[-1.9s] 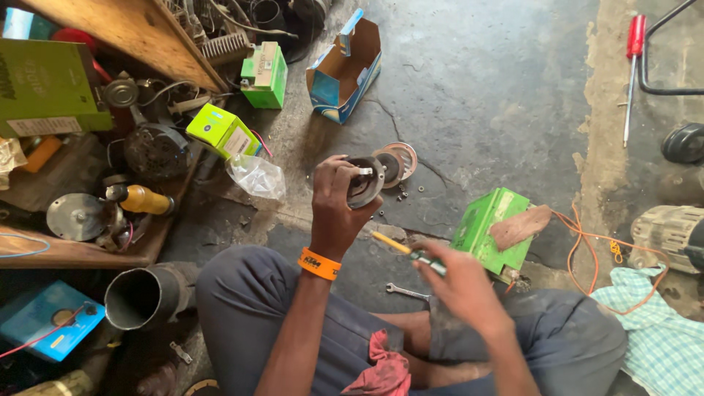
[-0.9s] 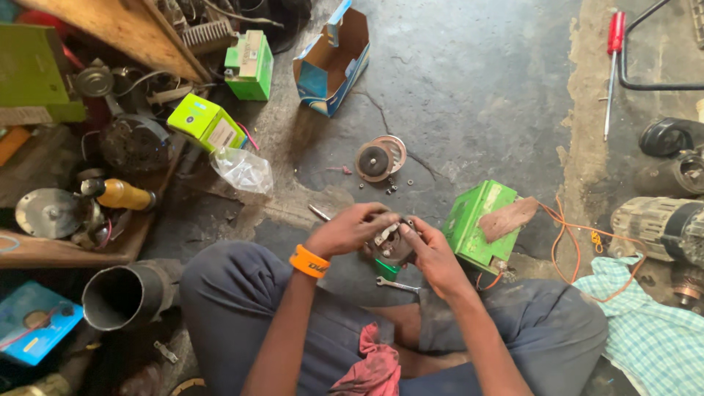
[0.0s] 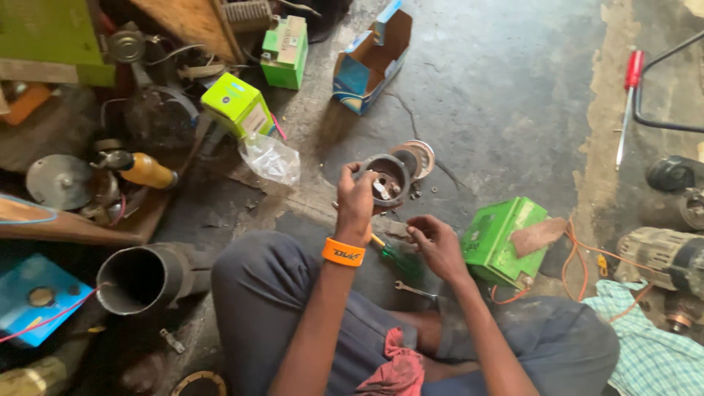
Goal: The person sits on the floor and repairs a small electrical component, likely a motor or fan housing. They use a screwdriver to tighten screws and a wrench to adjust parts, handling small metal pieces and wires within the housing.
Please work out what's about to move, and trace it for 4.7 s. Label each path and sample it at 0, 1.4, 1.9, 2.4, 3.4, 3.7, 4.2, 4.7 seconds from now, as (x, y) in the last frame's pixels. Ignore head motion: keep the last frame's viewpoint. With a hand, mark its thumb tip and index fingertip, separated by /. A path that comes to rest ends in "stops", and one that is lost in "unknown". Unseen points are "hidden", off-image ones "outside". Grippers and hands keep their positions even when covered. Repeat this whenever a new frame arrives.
round black metal housing: (385, 181) (375, 176) (379, 179) (386, 179) (404, 188) (413, 190) stops
left hand: (374, 172)/(367, 164) (374, 173)/(367, 160) (365, 168)/(367, 161) (362, 169)/(372, 160) (391, 181)/(396, 168) (406, 193)/(406, 170) stops
right hand: (411, 228)/(409, 225) (409, 217)/(412, 213) (413, 217)/(415, 215) (419, 206)/(415, 202) (425, 206)/(422, 200) (421, 211)/(422, 201) (420, 211)/(423, 201) (425, 216)/(424, 200)

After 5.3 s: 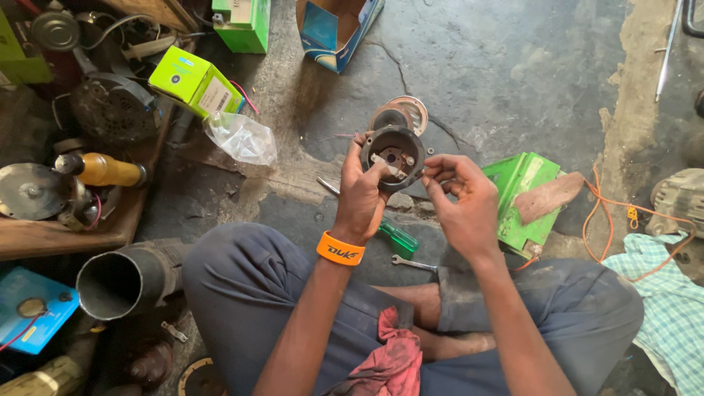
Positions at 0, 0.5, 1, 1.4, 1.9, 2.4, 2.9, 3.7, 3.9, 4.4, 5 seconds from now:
round black metal housing: (394, 157) (401, 159) (407, 158) (405, 157) (405, 160) (399, 163) (401, 167) (403, 163) stops
left hand: (390, 167)/(382, 136) (402, 167)/(392, 130) (405, 170)/(398, 130) (399, 171)/(390, 131) (402, 169)/(392, 131) (396, 167)/(395, 141) (388, 162)/(409, 162) (402, 172)/(388, 138) (403, 174)/(392, 139) (406, 175)/(399, 140) (408, 173)/(401, 143)
right hand: (426, 180)/(429, 162) (430, 178)/(429, 161) (415, 184)/(415, 174) (411, 186)/(414, 174) (415, 183)/(420, 179) (444, 172)/(442, 165) (445, 171)/(438, 168) (441, 177)/(438, 164) (440, 176)/(436, 165) (438, 178)/(436, 167) (439, 178)/(437, 171)

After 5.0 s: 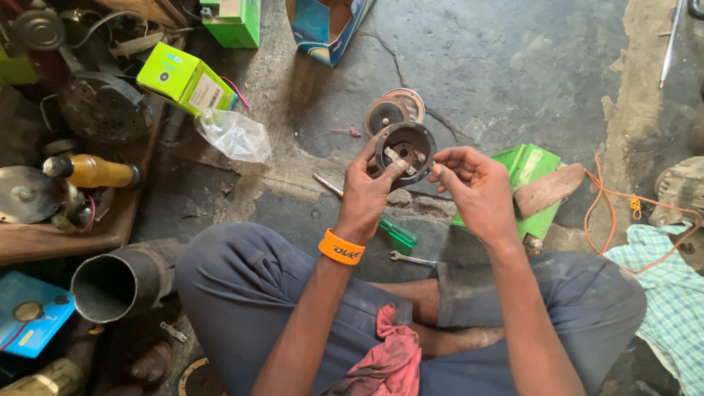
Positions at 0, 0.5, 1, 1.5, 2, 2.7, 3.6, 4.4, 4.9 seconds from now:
round black metal housing: (405, 153) (406, 148) (412, 148) (409, 148) (405, 147) (407, 149) (395, 161) (376, 177) (328, 142)
left hand: (404, 163)/(397, 132) (409, 158)/(402, 134) (411, 165)/(398, 122) (409, 157)/(400, 134) (403, 159)/(395, 135) (405, 160)/(399, 134) (377, 161)/(402, 164) (361, 166)/(403, 166) (317, 148)/(334, 138)
right hand: (436, 168)/(435, 160) (423, 175)/(425, 168) (419, 172)/(423, 164) (420, 180)/(426, 163) (431, 182)/(434, 161) (434, 176)/(437, 158) (494, 153)/(484, 152) (415, 181)/(419, 177) (416, 173)/(420, 164)

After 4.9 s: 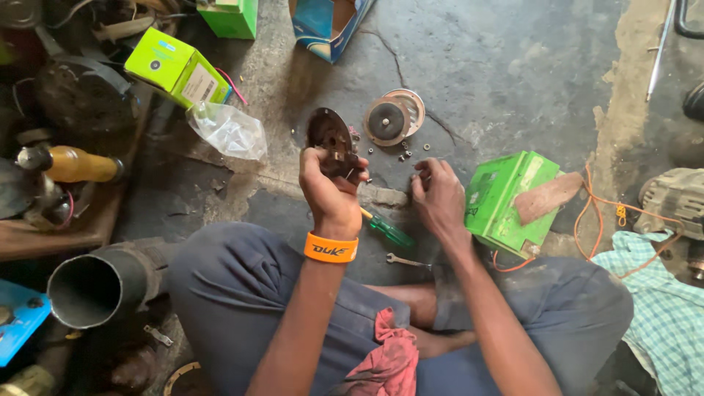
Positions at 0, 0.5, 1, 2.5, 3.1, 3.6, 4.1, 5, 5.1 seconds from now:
round black metal housing: (332, 143) (337, 141) (349, 136) (379, 139) (385, 139) (387, 141) (407, 145) (418, 142) (418, 140)
small metal nut: hidden hidden (422, 156) (461, 152) (446, 159) (447, 160) (421, 170) hidden hidden
left hand: (321, 150)/(339, 140) (328, 150)/(330, 144) (340, 144)/(336, 133) (379, 148)/(367, 127) (385, 151)/(375, 131) (385, 153)/(372, 132) (402, 162)/(391, 135) (418, 156)/(408, 127) (418, 158)/(408, 130)
right hand: (416, 177)/(420, 168) (411, 163)/(414, 157) (424, 155)/(428, 154) (465, 158)/(466, 147) (450, 163)/(448, 153) (451, 164)/(452, 154) (427, 174)/(426, 166) (433, 163)/(432, 152) (433, 162)/(434, 152)

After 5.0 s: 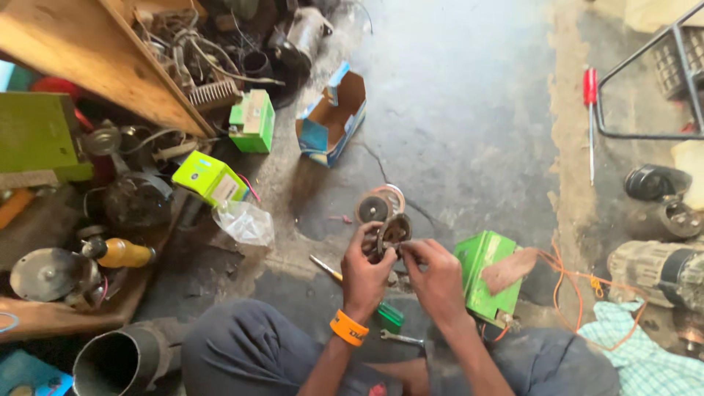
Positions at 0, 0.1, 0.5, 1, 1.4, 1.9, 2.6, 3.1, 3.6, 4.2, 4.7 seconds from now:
round black metal housing: (392, 236) (392, 235) (388, 235) (384, 234) (377, 233) (352, 230) (359, 226) (387, 248) (398, 287) (412, 301) (410, 305)
small silver wrench: (403, 338) (403, 338) (403, 338) (403, 338) (403, 338) (403, 338) (375, 347) (423, 261) (409, 280) (404, 283) (404, 283)
left hand: (392, 248)/(383, 225) (393, 250)/(384, 227) (389, 249)/(378, 228) (384, 246)/(373, 226) (378, 243)/(376, 231) (347, 232)/(349, 221) (351, 227)/(357, 216) (378, 241)/(388, 228) (392, 271)/(408, 267) (394, 272)/(411, 269) (399, 265)/(409, 289)
right hand: (406, 253)/(404, 244) (405, 252)/(405, 244) (402, 255)/(403, 245) (396, 253)/(397, 244) (403, 250)/(397, 243) (410, 260)/(404, 259) (392, 355)/(397, 349) (443, 269)/(430, 255) (432, 277)/(423, 270) (422, 266)/(421, 252) (421, 270)/(417, 255)

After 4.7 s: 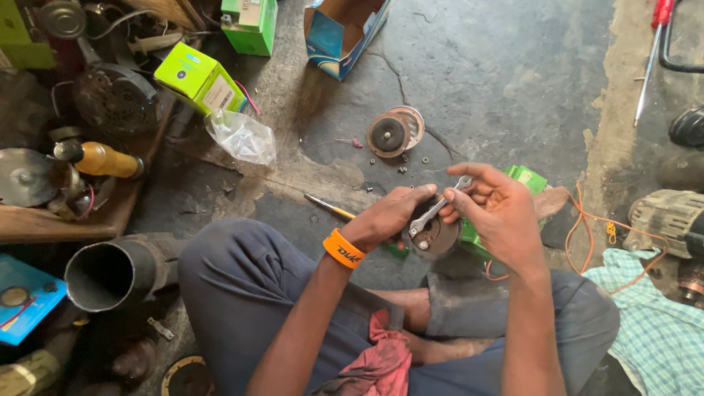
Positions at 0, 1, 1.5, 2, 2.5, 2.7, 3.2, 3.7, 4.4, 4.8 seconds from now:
round black metal housing: (432, 230) (420, 185) (432, 199) (442, 217) (442, 217) (444, 217) (451, 234) (450, 236) (398, 172) (401, 180)
green-handled screwdriver with yellow shaft: (350, 217) (350, 217) (350, 217) (350, 217) (350, 217) (350, 217) (350, 217) (350, 217) (367, 223) (455, 285)
small silver wrench: (439, 206) (439, 212) (480, 199) (455, 204) (453, 209) (458, 210) (463, 223) hidden hidden hidden
left hand: (426, 187)/(433, 214) (408, 165)/(420, 166) (412, 174)/(435, 172) (431, 191)/(456, 194) (427, 194)/(450, 181) (424, 197)/(446, 175) (438, 252)/(458, 217) (454, 249)/(476, 227) (401, 164)/(408, 156) (409, 173)/(415, 167)
right hand: (452, 195)/(449, 178) (458, 222)/(452, 221) (492, 190)/(488, 188) (465, 192)/(464, 176) (460, 203)/(458, 196) (461, 201)/(455, 192) (464, 210)/(453, 200) (445, 212)/(424, 204) (389, 239)/(392, 224) (484, 315)/(480, 289)

